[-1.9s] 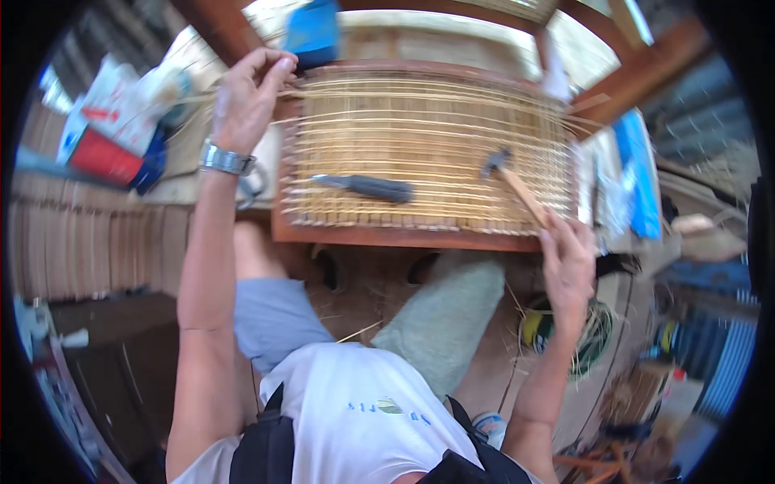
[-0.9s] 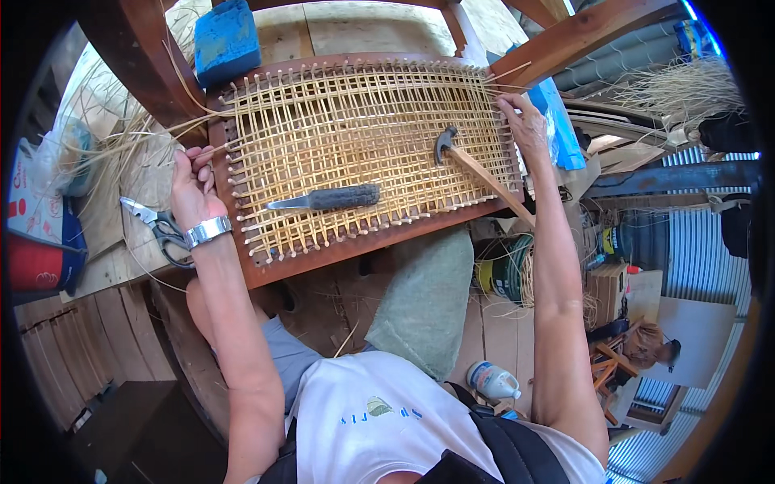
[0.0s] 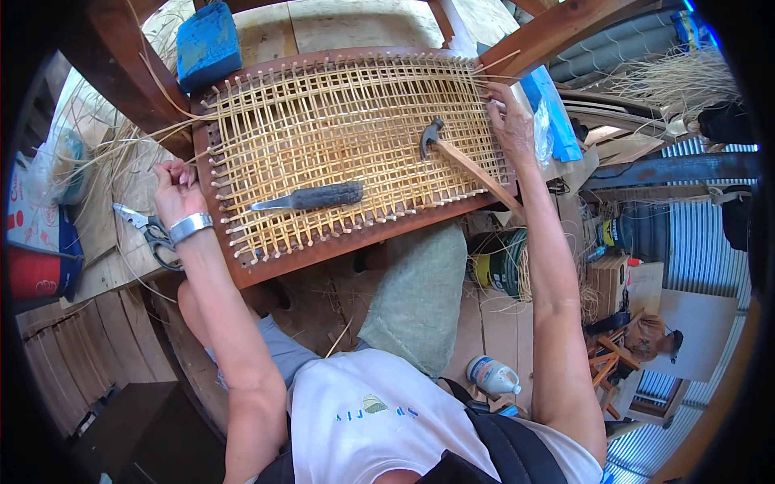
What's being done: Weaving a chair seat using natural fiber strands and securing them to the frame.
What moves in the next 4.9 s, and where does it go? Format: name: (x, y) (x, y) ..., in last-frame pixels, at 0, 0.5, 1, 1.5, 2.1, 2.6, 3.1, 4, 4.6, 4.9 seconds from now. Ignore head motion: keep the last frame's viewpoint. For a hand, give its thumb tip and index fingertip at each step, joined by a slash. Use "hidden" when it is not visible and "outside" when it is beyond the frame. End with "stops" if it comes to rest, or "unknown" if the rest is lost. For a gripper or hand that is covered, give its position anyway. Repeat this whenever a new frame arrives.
black-handled knife: (311, 197) (311, 197) (311, 197) (311, 197) (311, 197) (311, 197) (311, 197) (311, 197) (313, 196) (344, 181)
thin cane strand: (197, 157) (197, 156) (201, 155) (200, 153) (214, 142) (203, 143) (185, 136) (215, 135) (210, 143) (209, 151)
left hand: (152, 165)/(166, 163) (170, 153)/(185, 149) (163, 160)/(179, 157) (161, 156)/(176, 154) (203, 143)/(200, 150) (194, 145)/(192, 157) (187, 139)/(186, 149) (217, 138)/(211, 145) (212, 144)/(205, 148) (209, 149)/(205, 157)
right hand: (492, 103)/(492, 86) (491, 104)/(489, 91) (492, 103)/(490, 88) (489, 107)/(484, 97) (522, 150)/(522, 146) (527, 167)/(527, 160) (492, 154)/(496, 148) (212, 275)/(200, 263) (350, 198)/(354, 178) (381, 185)/(381, 171)

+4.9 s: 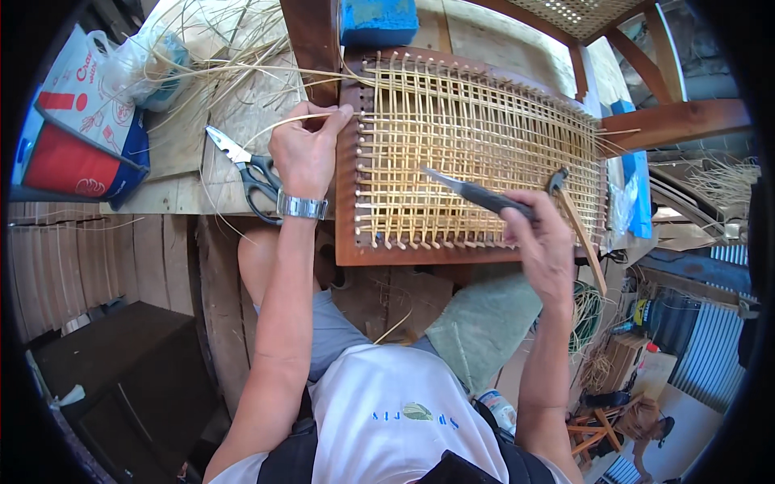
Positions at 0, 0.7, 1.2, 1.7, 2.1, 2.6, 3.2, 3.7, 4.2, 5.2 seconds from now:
black-handled knife: (480, 196) (478, 139) (473, 145) (446, 139) (437, 142) (469, 148) (525, 106) (514, 103) (554, 101) (575, 120)
right hand: (510, 211)/(512, 199) (513, 147)/(514, 133) (492, 164)/(504, 144) (466, 159)/(479, 136) (465, 165)/(479, 141) (493, 166)/(502, 149) (561, 101)/(558, 97) (543, 84)/(544, 89) (573, 90)/(571, 94) (593, 113)/(591, 117)

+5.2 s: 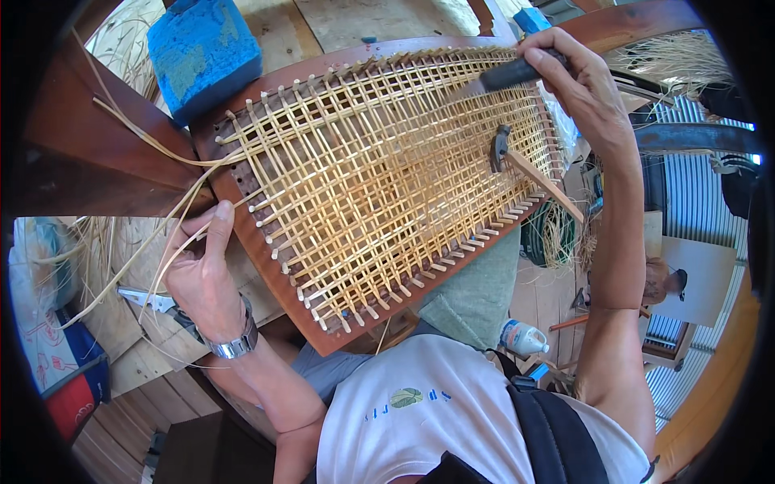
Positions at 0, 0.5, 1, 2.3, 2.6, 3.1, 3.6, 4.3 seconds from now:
black-handled knife: (506, 75) (504, 83) (526, 72) (538, 83) (551, 74) (557, 83) (532, 70) (632, 183)
thin cane strand: (230, 208) (229, 207) (229, 207) (226, 208) (227, 206) (225, 209) (226, 208) (201, 205)
left hand: (223, 207)/(217, 212) (222, 207)/(215, 212) (222, 207)/(215, 212) (218, 208)/(214, 212) (219, 208)/(214, 213) (217, 208)/(211, 211) (218, 210)/(212, 213) (206, 219)/(204, 218)
right hand: (527, 59)/(522, 61) (533, 63)/(526, 63) (548, 66)/(541, 64) (568, 68)/(559, 67) (574, 69)/(568, 69) (580, 73)/(574, 71) (563, 62)/(553, 60) (634, 210)/(627, 191)

